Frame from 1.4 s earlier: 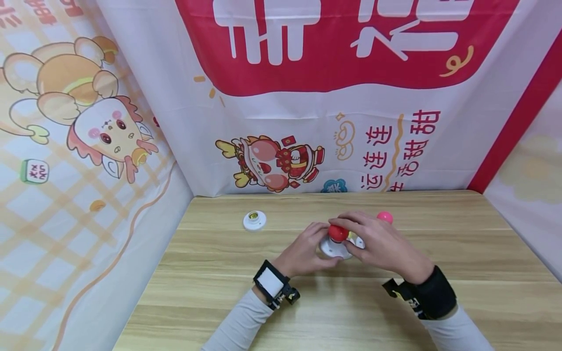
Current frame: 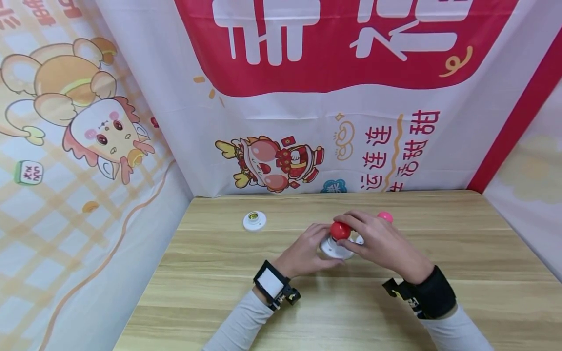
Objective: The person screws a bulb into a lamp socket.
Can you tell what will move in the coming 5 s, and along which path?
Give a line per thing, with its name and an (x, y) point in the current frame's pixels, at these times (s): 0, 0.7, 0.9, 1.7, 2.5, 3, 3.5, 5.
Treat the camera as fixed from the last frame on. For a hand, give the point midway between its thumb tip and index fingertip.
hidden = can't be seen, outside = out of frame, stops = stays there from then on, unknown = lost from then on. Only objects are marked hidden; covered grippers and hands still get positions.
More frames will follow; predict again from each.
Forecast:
red light bulb: (340, 231) (340, 233) (339, 232) (336, 228) (332, 225) (331, 223) (329, 224) (313, 231)
white lamp socket: (336, 248) (336, 248) (336, 248) (335, 244) (332, 242) (330, 241) (327, 240) (313, 245)
left hand: (338, 244) (338, 242) (337, 243) (337, 239) (335, 236) (333, 236) (325, 236) (309, 238)
right hand: (333, 233) (331, 233) (330, 233) (327, 229) (323, 226) (324, 224) (319, 224) (309, 231)

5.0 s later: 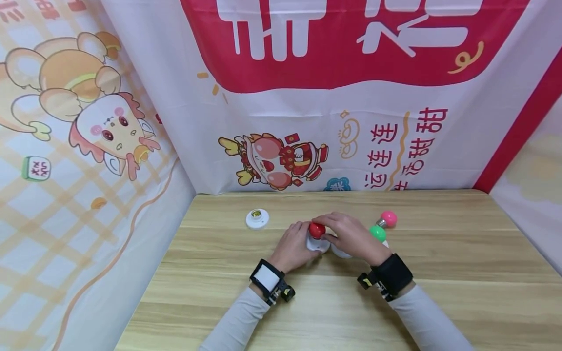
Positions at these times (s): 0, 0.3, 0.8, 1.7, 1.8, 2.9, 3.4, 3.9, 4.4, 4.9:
left hand: (313, 237) (314, 238) (313, 238) (312, 230) (312, 228) (277, 214) (265, 212) (260, 212) (257, 214) (257, 218)
right hand: (313, 230) (313, 232) (312, 232) (319, 228) (324, 226) (363, 210) (378, 207) (382, 209) stops

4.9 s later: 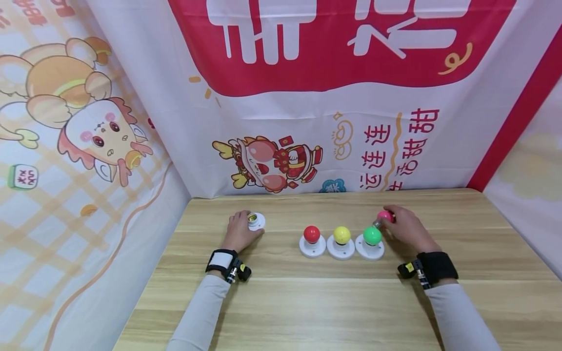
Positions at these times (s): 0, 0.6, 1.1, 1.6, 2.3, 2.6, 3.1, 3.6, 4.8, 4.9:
white lamp socket: (256, 221) (256, 222) (261, 223) (268, 225) (278, 233) (279, 234) (281, 238) (282, 240) (294, 245) (295, 245)
pink light bulb: (384, 217) (384, 217) (383, 215) (381, 212) (375, 209) (373, 208) (368, 208) (364, 209) (358, 211) (356, 212)
left hand: (253, 220) (254, 221) (258, 222) (266, 226) (276, 234) (278, 236) (280, 238) (280, 239) (291, 243) (292, 243)
right hand: (376, 212) (377, 213) (376, 212) (370, 210) (364, 208) (361, 208) (355, 209) (352, 209) (346, 213) (345, 213)

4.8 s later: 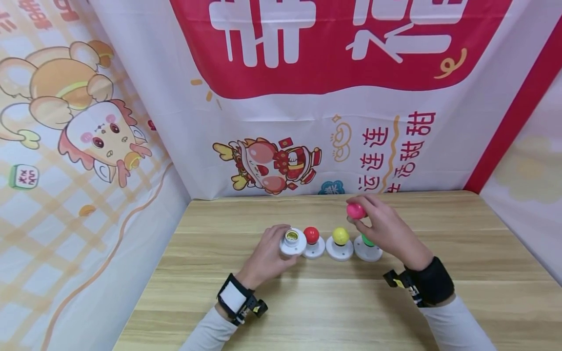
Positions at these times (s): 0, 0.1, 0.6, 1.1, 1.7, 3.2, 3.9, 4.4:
white lamp socket: (293, 242) (295, 242) (303, 244) (309, 246) (318, 248) (325, 253) stops
pink light bulb: (356, 211) (355, 212) (351, 214) (346, 218) (337, 225) (328, 239) stops
left hand: (290, 243) (292, 243) (300, 246) (307, 247) (316, 249) (328, 249) stops
right hand: (344, 213) (344, 214) (340, 217) (335, 221) (327, 228) (320, 240) stops

